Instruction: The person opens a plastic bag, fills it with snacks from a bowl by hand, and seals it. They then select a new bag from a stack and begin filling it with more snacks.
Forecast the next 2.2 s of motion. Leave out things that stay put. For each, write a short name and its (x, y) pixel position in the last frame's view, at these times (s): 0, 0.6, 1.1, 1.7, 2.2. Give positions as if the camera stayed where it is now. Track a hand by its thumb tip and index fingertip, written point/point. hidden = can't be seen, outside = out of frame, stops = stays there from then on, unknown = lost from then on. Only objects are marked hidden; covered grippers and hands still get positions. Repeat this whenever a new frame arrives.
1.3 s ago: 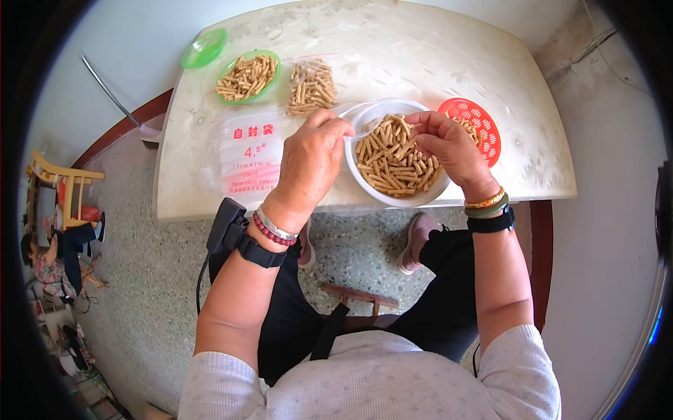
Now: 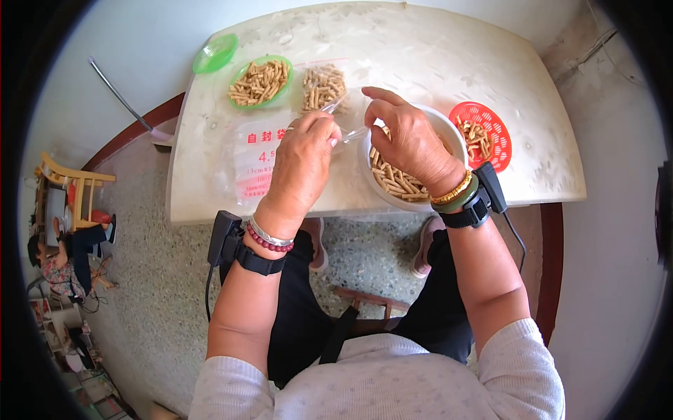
clear plastic zip bag: (349, 118) (372, 106) (364, 101) (376, 116) (385, 118)
handful of snack sticks: hidden hidden (405, 157) (417, 146) (412, 151)
left hand: (331, 135)/(333, 130) (338, 136)/(342, 127) (339, 135)/(343, 122) (352, 145)/(373, 123) (380, 151)/(385, 142)
right hand: (380, 127)/(376, 118) (430, 110)/(424, 102) (406, 155)/(401, 153) (407, 130)/(408, 133) (418, 134)/(412, 134)

